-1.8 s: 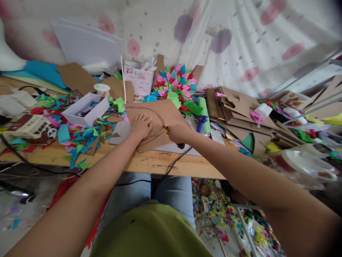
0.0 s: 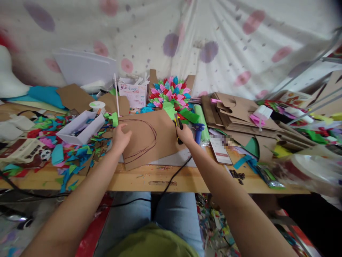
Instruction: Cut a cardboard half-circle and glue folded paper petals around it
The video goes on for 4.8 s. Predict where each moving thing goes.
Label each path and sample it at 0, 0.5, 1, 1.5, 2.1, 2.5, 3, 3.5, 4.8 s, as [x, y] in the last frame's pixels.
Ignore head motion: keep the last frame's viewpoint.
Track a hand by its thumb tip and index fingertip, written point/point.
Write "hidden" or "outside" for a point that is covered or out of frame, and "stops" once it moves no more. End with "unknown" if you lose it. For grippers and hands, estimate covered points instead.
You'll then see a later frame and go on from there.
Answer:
brown cardboard sheet: [151, 138] [154, 128] [150, 132] [145, 130] [151, 160] [153, 168] [153, 168] [153, 168] [153, 165]
yellow and black utility knife: [178, 126] [186, 124] [186, 128] [188, 126] [174, 122] [157, 123] stops
right hand: [177, 127]/[179, 127] [184, 124]/[185, 125] [184, 128]/[186, 130] [186, 124]/[186, 126] [175, 126]/[177, 124] [158, 126]/[159, 121] [157, 127]/[155, 120] stops

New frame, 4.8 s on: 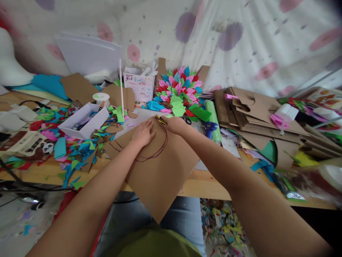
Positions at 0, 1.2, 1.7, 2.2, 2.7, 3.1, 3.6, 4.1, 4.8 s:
yellow and black utility knife: [162, 122] [165, 126] [167, 128] [168, 129] [170, 131] [171, 133] stops
left hand: [155, 130]/[153, 123] [156, 130]/[153, 122] [155, 130]/[153, 122] [155, 130]/[153, 122] [155, 130]/[153, 122] [155, 130]/[153, 122] [155, 130]/[152, 122] [155, 130]/[153, 122] [148, 120]/[143, 117]
right hand: [165, 123]/[162, 117] [169, 128]/[166, 122] [171, 130]/[167, 126] [173, 132]/[169, 126] [176, 134]/[171, 130] [176, 138]/[173, 135] [176, 141]/[174, 138] [177, 143]/[177, 145] [178, 141]/[175, 139]

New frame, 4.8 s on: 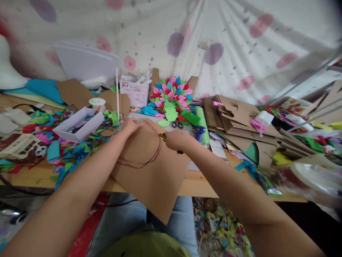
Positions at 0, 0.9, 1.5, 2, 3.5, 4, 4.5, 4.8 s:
brown cardboard sheet: [151, 166] [147, 149] [153, 150] [154, 151] [165, 162] stops
cardboard half-circle: hidden hidden hidden hidden [125, 111] [127, 131] [146, 128] [146, 133]
yellow and black utility knife: [166, 138] [157, 129] [157, 131] [157, 135] [179, 131] [179, 151] stops
left hand: [143, 124]/[138, 121] [134, 128]/[133, 120] [146, 129]/[144, 123] [146, 129]/[144, 123] [113, 105]/[109, 100] [145, 134]/[150, 129] [129, 124]/[137, 129] [130, 124]/[129, 124]
right hand: [170, 143]/[168, 142] [161, 129]/[155, 126] [161, 132]/[156, 129] [162, 138]/[159, 134] [176, 137]/[181, 129] [173, 129]/[173, 124] [173, 133]/[174, 132] [171, 137]/[172, 136]

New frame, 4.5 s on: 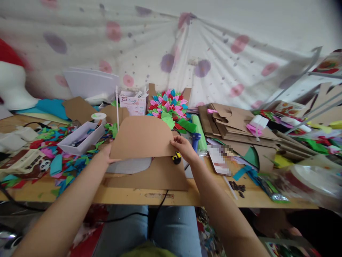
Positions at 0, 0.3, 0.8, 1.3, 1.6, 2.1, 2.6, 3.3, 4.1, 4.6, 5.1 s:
brown cardboard sheet: [161, 173] [161, 173] [161, 173] [161, 173] [161, 173] [162, 166] [166, 161] [228, 110] [221, 120] stops
cardboard half-circle: [144, 138] [144, 143] [126, 122] [122, 119] [123, 120] [130, 124] [119, 121] [131, 124] [129, 125] [139, 133] [146, 161]
yellow and black utility knife: [177, 158] [177, 158] [177, 158] [149, 150] [141, 153] [141, 153] [141, 153] [141, 153] [141, 154] [166, 144] [175, 146]
left hand: [128, 136]/[136, 140] [129, 136]/[128, 135] [110, 131]/[114, 130] [107, 130]/[110, 128] [107, 131]/[109, 130] [112, 134]/[115, 135] [109, 135]/[112, 136] [113, 134]/[115, 135] [113, 135]/[114, 134] [126, 134]/[126, 136] [149, 137]/[151, 137]
right hand: [170, 141]/[171, 141] [168, 145]/[170, 145] [174, 147]/[178, 144] [150, 158]/[152, 148] [146, 151]/[149, 146] [178, 155]/[179, 148] [184, 144]/[184, 142] [246, 122]/[247, 122] [137, 156]/[143, 146] [162, 144]/[164, 140] [171, 142]/[176, 141]

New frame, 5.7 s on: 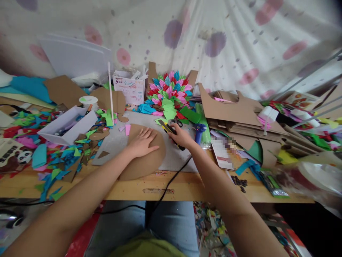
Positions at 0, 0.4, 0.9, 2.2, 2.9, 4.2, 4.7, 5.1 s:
yellow and black utility knife: [171, 132] [162, 130] [163, 131] [164, 133] [165, 135] [167, 141] [176, 140] [189, 154]
right hand: [168, 134]/[168, 128] [164, 133]/[160, 124] [165, 133]/[159, 125] [168, 135]/[162, 127] [168, 139]/[164, 129] [170, 145]/[169, 134] [173, 144]/[175, 134] [157, 152]/[161, 136]

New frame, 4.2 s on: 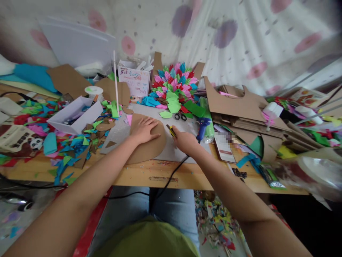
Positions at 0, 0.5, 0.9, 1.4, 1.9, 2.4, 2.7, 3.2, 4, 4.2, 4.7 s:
cardboard half-circle: [145, 141] [146, 141] [146, 144] [154, 133] [160, 140] [162, 143] [167, 137] [165, 139] [160, 138] [159, 134] [157, 136]
yellow and black utility knife: [173, 133] [181, 132] [193, 145] stops
left hand: [161, 135]/[158, 122] [155, 127]/[152, 116] [154, 128]/[147, 116] [141, 110]/[138, 114] [148, 119]/[142, 122] [149, 122]/[142, 126] [138, 116]/[132, 120] [148, 125]/[142, 127] [133, 119]/[133, 116] [132, 121]/[132, 118] [136, 123]/[131, 127]
right hand: [174, 137]/[173, 126] [177, 136]/[179, 127] [162, 143]/[166, 128] [173, 123]/[173, 120] [174, 124]/[173, 122] [173, 125]/[171, 122] [180, 121]/[179, 117] [179, 121]/[176, 118] [181, 125]/[177, 122] [184, 125]/[179, 121] [180, 125]/[177, 122]

